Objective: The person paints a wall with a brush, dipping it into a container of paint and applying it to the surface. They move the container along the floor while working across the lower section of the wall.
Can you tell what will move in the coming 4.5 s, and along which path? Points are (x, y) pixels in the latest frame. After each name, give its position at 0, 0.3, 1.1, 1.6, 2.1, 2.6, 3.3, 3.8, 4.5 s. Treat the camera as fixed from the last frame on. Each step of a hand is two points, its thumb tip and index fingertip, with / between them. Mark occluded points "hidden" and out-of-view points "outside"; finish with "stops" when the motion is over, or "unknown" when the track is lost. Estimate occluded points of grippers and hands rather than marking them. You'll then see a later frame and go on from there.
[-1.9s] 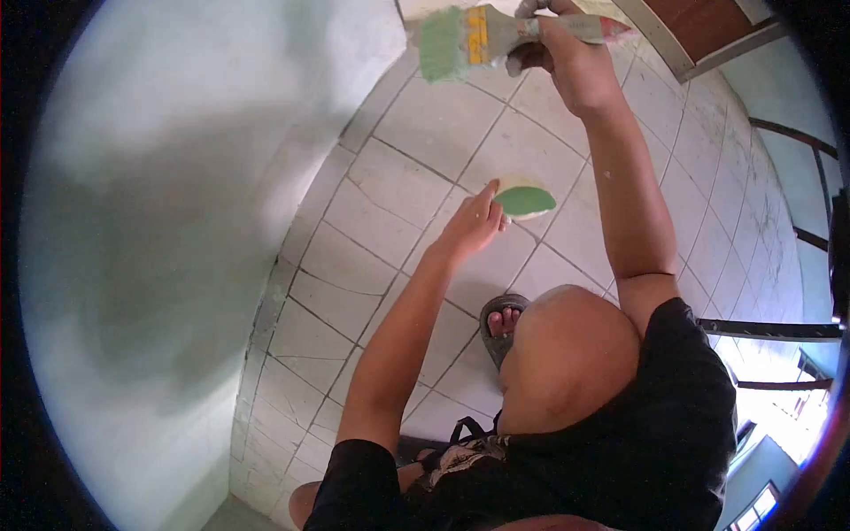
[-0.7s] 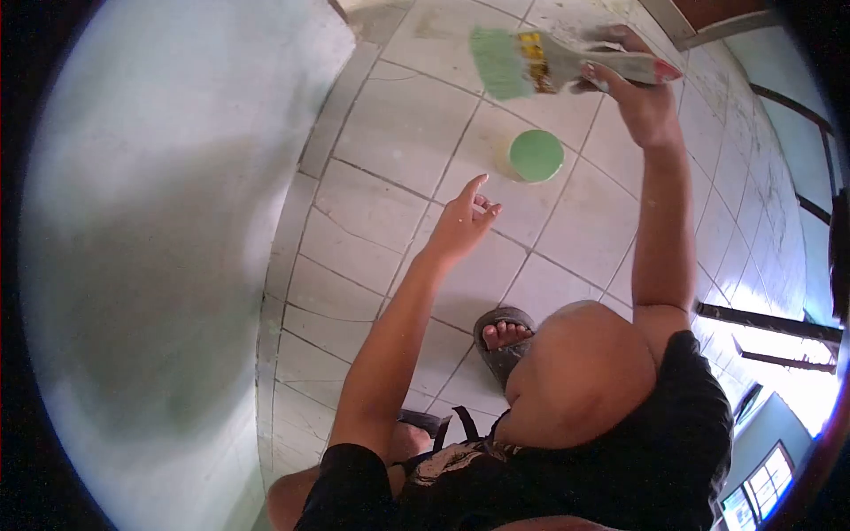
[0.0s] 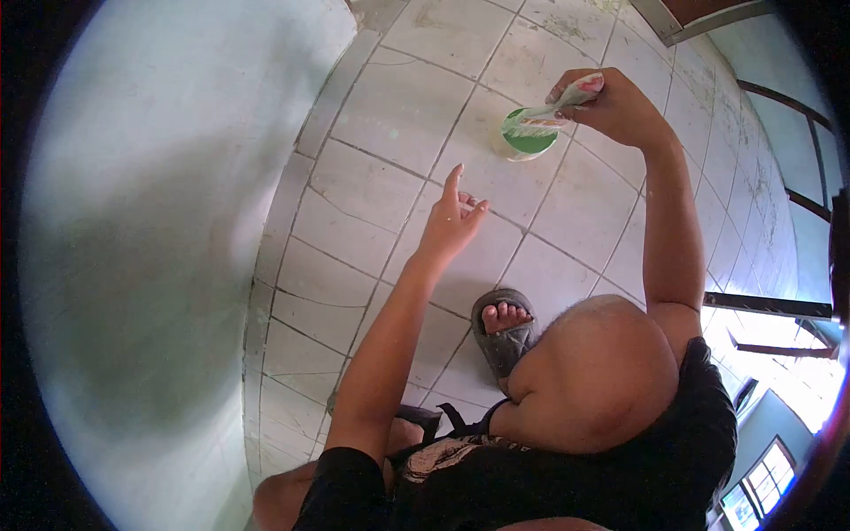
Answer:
wide paintbrush with green-coated bristles: (551, 113) (543, 116) (540, 117) (548, 114) (549, 118) (554, 116) (571, 109) (572, 114) (548, 42)
left hand: (486, 206)/(457, 169) (480, 223)/(458, 189) (497, 237)/(482, 209) (509, 229)/(491, 192) (546, 209)/(516, 154) (545, 216)/(517, 153) (525, 233)/(507, 169) (510, 245)/(494, 181) (342, 322)/(338, 262)
right hand: (569, 116)/(559, 100) (557, 119)/(551, 108) (554, 122)/(545, 107) (561, 119)/(555, 105) (566, 116)/(561, 103) (565, 114)/(559, 101) (588, 100)/(586, 87) (595, 103)/(586, 97) (571, 58)/(554, 30)

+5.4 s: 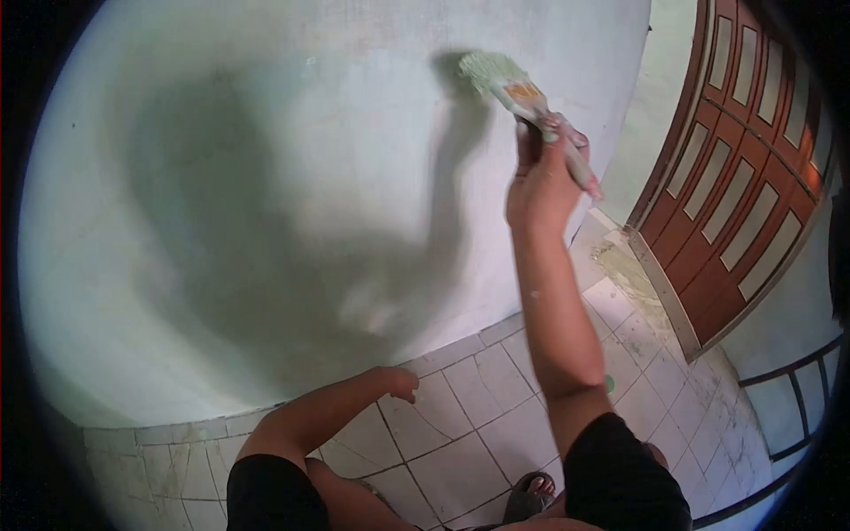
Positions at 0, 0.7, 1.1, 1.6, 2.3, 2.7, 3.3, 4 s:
wide paintbrush with green-coated bristles: (534, 109) (510, 107) (485, 257) (484, 220) (481, 160) (452, 277) (488, 235) (474, 255)
left hand: (413, 402)/(409, 391) (398, 404)/(399, 393) (398, 407)/(395, 400) (406, 406)/(405, 397) (401, 407)/(397, 399) stops
right hand: (556, 125)/(558, 127) (506, 124)/(522, 137) (486, 250)/(492, 262) (509, 68)/(508, 68) (489, 141)/(493, 149) (456, 283)/(462, 291) (493, 245)/(503, 244) (479, 248)/(481, 249)

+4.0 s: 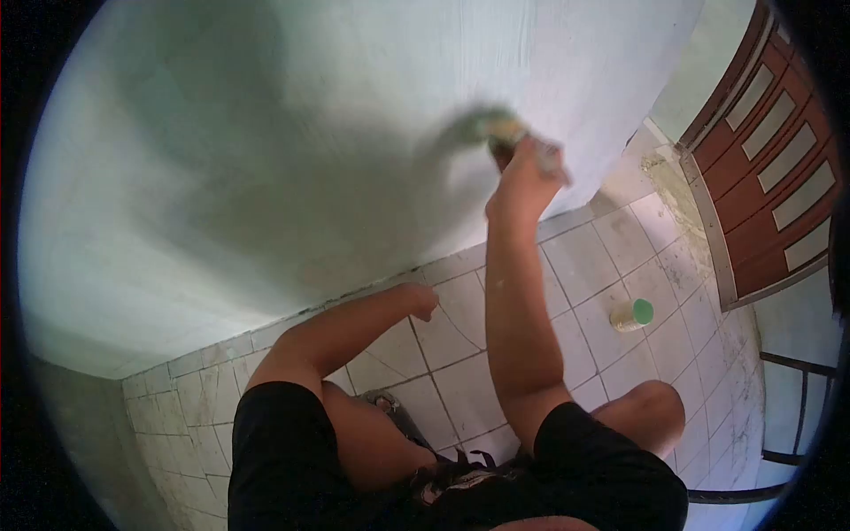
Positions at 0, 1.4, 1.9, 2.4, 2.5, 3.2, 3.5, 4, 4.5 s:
wide paintbrush with green-coated bristles: (521, 141) outside (577, 40) (482, 223) (485, 250) (489, 229) (486, 260) (486, 233) (470, 261)
left hand: (423, 317)/(419, 310) (414, 326)/(408, 315) (399, 326)/(399, 321) (397, 340)/(394, 333) (395, 340)/(391, 333) (399, 341)/(397, 332) (405, 337)/(405, 329) (399, 332)/(398, 322) (404, 326)/(401, 321)
right hand: (528, 133)/(530, 133) outside (598, 40)/(604, 35) (484, 223)/(486, 231) (484, 246)/(485, 253) (488, 233)/(493, 233) (483, 261)/(485, 261) (486, 240)/(493, 238) (469, 259)/(471, 257)

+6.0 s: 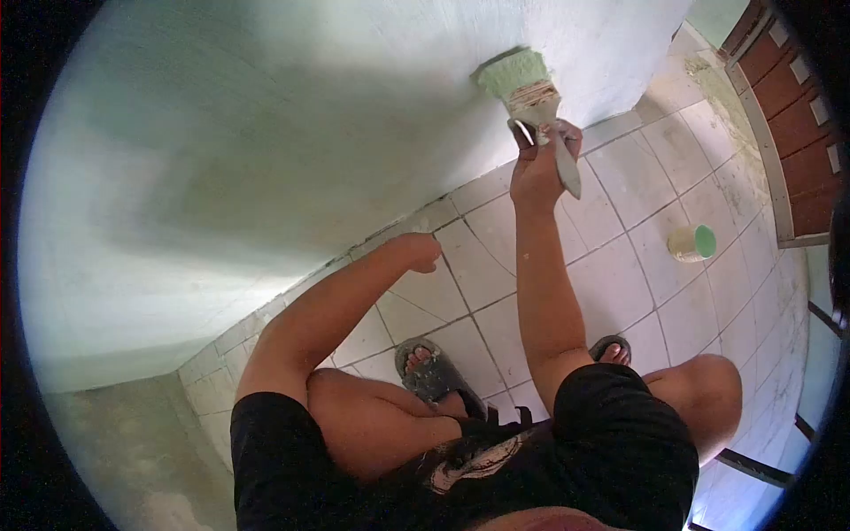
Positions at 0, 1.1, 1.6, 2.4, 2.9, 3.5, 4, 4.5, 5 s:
wide paintbrush with green-coated bristles: (539, 113) (518, 108) (517, 179) outside (503, 150) hidden (492, 14) outside (537, 160)
left hand: (428, 266)/(426, 260) (433, 268)/(428, 257) (433, 267)/(430, 259) (435, 257)/(430, 248) (440, 260)/(438, 253) (447, 239)/(444, 232) (443, 255)/(446, 248) (445, 256)/(441, 245) (424, 298)/(417, 291)
right hand: (539, 131)/(548, 125) (517, 121)/(523, 120) (515, 179)/(518, 178) outside (503, 147)/(509, 156) unknown

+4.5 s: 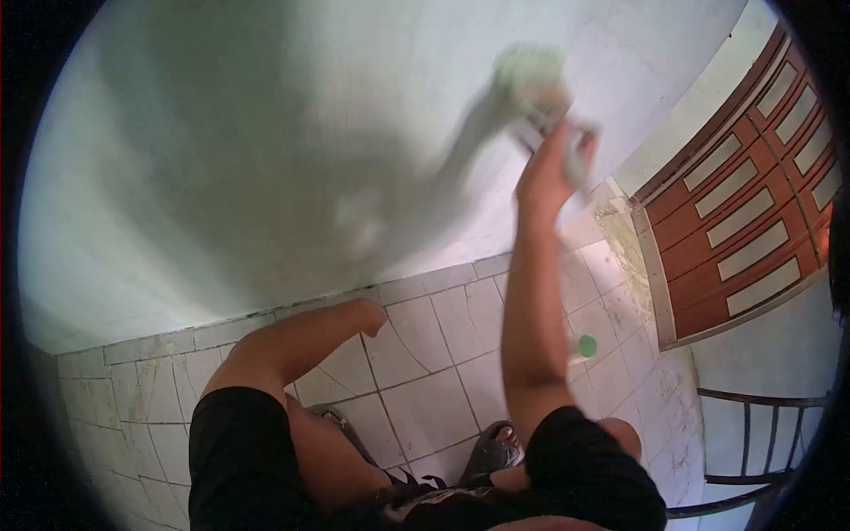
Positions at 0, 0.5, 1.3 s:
wide paintbrush with green-coated bristles: (549, 113) (468, 270) (445, 292)
left hand: (372, 334)/(369, 324) (348, 365)/(340, 359) (351, 353)/(349, 349)
right hand: (560, 122)/(567, 120) (469, 274)/(470, 270) (444, 292)/(446, 288)

